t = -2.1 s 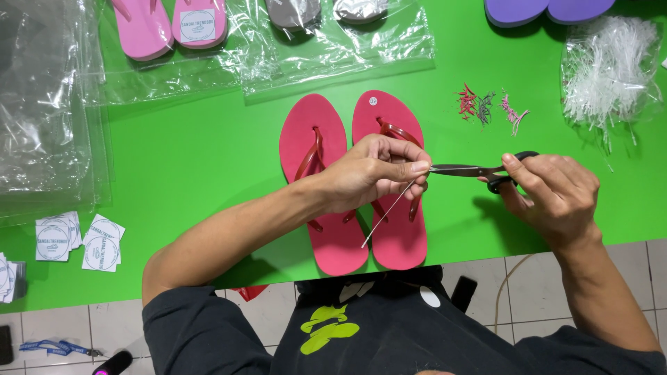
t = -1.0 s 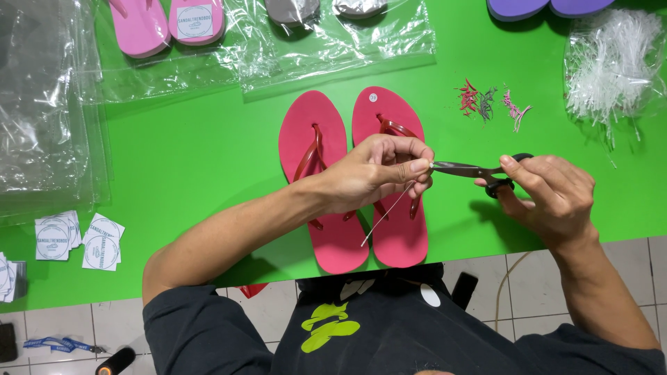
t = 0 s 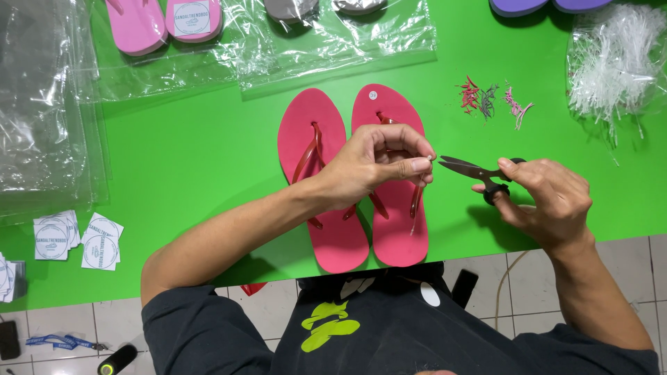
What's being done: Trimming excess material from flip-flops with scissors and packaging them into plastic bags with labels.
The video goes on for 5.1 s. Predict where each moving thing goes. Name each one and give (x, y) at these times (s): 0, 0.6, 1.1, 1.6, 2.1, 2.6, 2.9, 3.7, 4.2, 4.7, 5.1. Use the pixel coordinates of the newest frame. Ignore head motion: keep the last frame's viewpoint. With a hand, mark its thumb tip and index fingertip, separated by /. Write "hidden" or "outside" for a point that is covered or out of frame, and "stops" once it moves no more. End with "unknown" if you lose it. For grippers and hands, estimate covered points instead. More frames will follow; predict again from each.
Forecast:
thin white plastic tag loop: (420, 196) (422, 183) (422, 184) (423, 184) (423, 184) (424, 184) (422, 184) (404, 202) (403, 212) (404, 210) (391, 195)

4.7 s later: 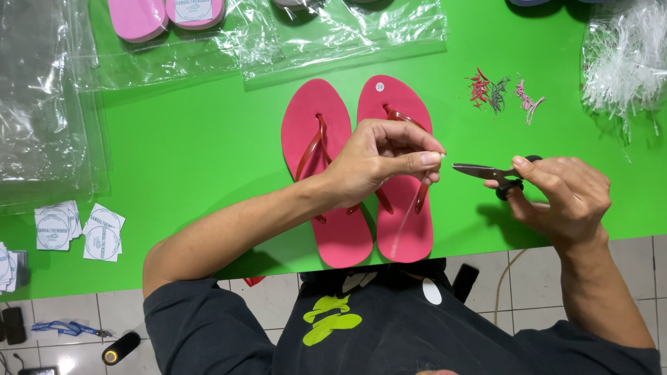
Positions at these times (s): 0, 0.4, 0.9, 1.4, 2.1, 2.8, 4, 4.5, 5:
black-handled scissors: (499, 174) (498, 170) (525, 169) (523, 165) stops
thin white plastic tag loop: (411, 206) (397, 190) (432, 175) (375, 157) (378, 173) (361, 185) (357, 152) stops
red flip-flop without sticker: (325, 174) (325, 174) (325, 174) (325, 174) (325, 174) (324, 171) (326, 159) stops
left hand: (435, 163)/(441, 156) (435, 164)/(443, 157) (422, 142)/(425, 134) (361, 159)/(368, 152) (371, 176)/(371, 147) (353, 183)/(350, 179) (348, 154)/(351, 145) (352, 157)/(347, 140) (353, 156)/(353, 153)
right hand: (498, 176)/(519, 165) (501, 173)/(519, 160) (546, 194)/(550, 158) (550, 186)/(547, 152) (388, 173)/(388, 171) (358, 174)/(368, 175) (363, 151)/(363, 149) (357, 157)/(357, 157) (360, 153)/(360, 154)

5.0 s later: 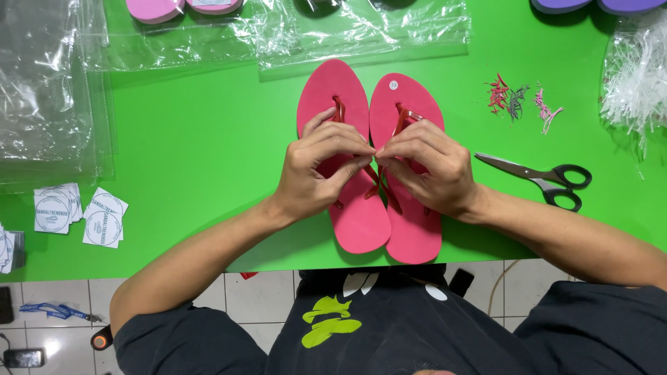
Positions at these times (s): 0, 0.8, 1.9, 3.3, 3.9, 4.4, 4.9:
thin white plastic tag loop: (375, 156) (372, 157) (374, 178) (388, 196) (388, 196) hidden hidden
red flip-flop without sticker: (344, 157) (343, 157) (345, 157) (341, 173) stops
clear plastic bag: hidden hidden hidden hidden (15, 59) (356, 101) (360, 65)
right hand: (380, 153)/(380, 155) (380, 153)/(402, 159) (381, 171)/(401, 157) (404, 143)/(396, 116) (410, 140)/(405, 109) (431, 119)/(440, 118) (419, 147)/(404, 148)

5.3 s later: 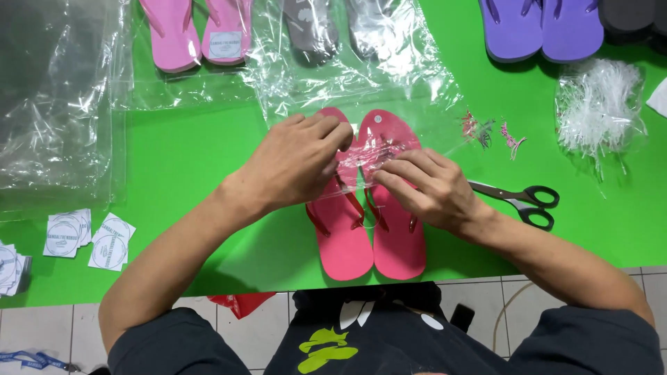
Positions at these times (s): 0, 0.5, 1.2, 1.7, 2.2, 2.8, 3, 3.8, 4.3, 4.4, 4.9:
red flip-flop without sticker: (337, 195) (337, 197) (352, 221) (378, 294) (362, 222) (343, 181) (341, 182) (330, 151) (334, 152) (335, 152) (328, 115)
red flip-flop with round size sticker: (394, 195) (394, 194) (407, 208) (429, 260) (411, 204) (399, 170) (398, 173) (385, 148) (386, 148) (387, 146) (387, 118)
clear plastic bag: (356, 94) (349, 89) (349, 78) (347, 78) (347, 68) (335, 60) (334, 59) (344, 62) (342, 61) (345, 58) (355, 63)
left hand: (334, 170)/(342, 148) (320, 148)/(332, 142) (293, 143)/(309, 131) (303, 158)/(305, 115) (289, 162)/(314, 124) (288, 147)/(275, 120) (285, 147)/(250, 108) (279, 148)/(261, 93) (334, 110)/(331, 99) (335, 94)/(330, 96) (362, 111)/(360, 114)
right hand: (384, 176)/(378, 175) (362, 224)/(349, 195) (387, 235)/(363, 221) (414, 290)/(386, 266) (398, 229)/(371, 198) (370, 196)/(359, 165) (365, 191)/(355, 162) (355, 155)/(340, 127) (356, 159)/(343, 128) (358, 158)/(344, 127) (361, 129)/(366, 124)

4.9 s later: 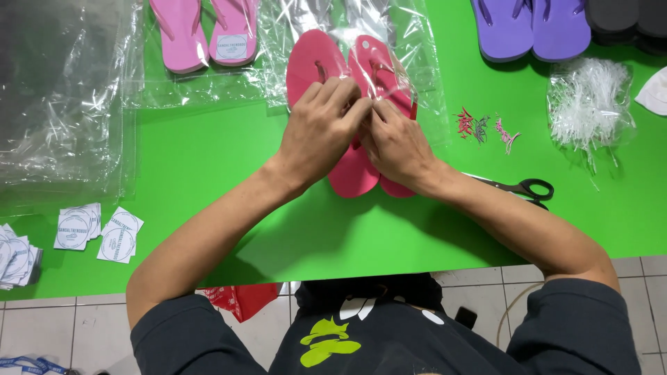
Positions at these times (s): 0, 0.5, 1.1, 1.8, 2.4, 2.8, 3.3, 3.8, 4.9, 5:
red flip-flop without sticker: (329, 112) (331, 88) (324, 58) (309, 77) (283, 82) (282, 84) (291, 87) (311, 132) (307, 125) (306, 126)
red flip-flop with round size sticker: (386, 115) (386, 96) (379, 71) (365, 81) (336, 72) (337, 75) (344, 82) (369, 140) (364, 106) (362, 108)
clear plastic bag: (354, 58) (349, 63) (347, 69) (343, 87) (312, 83) (317, 96) (327, 103) (345, 154) (342, 143) (341, 144)
left hand: (362, 104)/(359, 106) (335, 144)/(299, 75) (294, 150)/(260, 94) (294, 185)/(258, 110) (273, 156)/(233, 103) (272, 120)/(231, 92) (282, 101)/(269, 89) (292, 142)/(293, 114) (284, 136)/(267, 101) (284, 139)/(267, 102)
right hand: (361, 123)/(366, 119) (352, 95)/(347, 64) (349, 62)/(343, 36) (331, 76)/(319, 47) (312, 107)/(316, 59) (332, 164)/(357, 106) (358, 166)/(346, 144) (362, 217)/(344, 191) (369, 181)/(360, 168) (368, 182)/(359, 170)

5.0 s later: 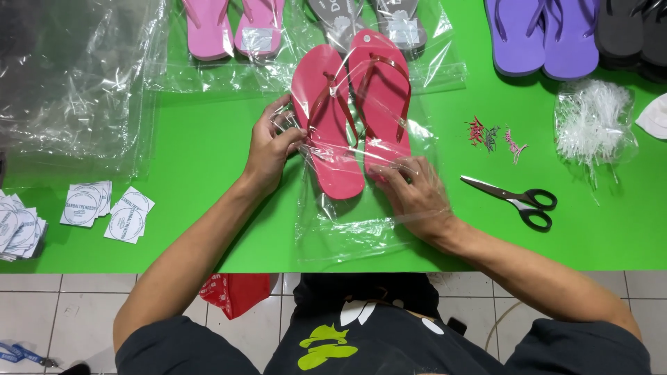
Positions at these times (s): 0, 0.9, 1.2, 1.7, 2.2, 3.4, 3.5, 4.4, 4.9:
red flip-flop without sticker: (326, 122) (324, 119) (319, 108) (318, 107) (324, 108) (322, 123) stops
left hand: (304, 132)/(289, 96) (303, 138)/(299, 102) (302, 133)/(300, 100) (291, 112)/(274, 96) (276, 119)/(271, 95) (275, 111)/(269, 91) (276, 110)/(271, 90) (172, 210)/(158, 192) (140, 226)/(137, 211)
right hand: (382, 181)/(374, 168) (333, 194)/(338, 163) (341, 185)/(330, 177) (337, 184)/(327, 158) (341, 249)/(310, 245) (378, 201)/(370, 177) (382, 202)/(365, 175) (366, 227)/(356, 187) (381, 241)/(368, 200)

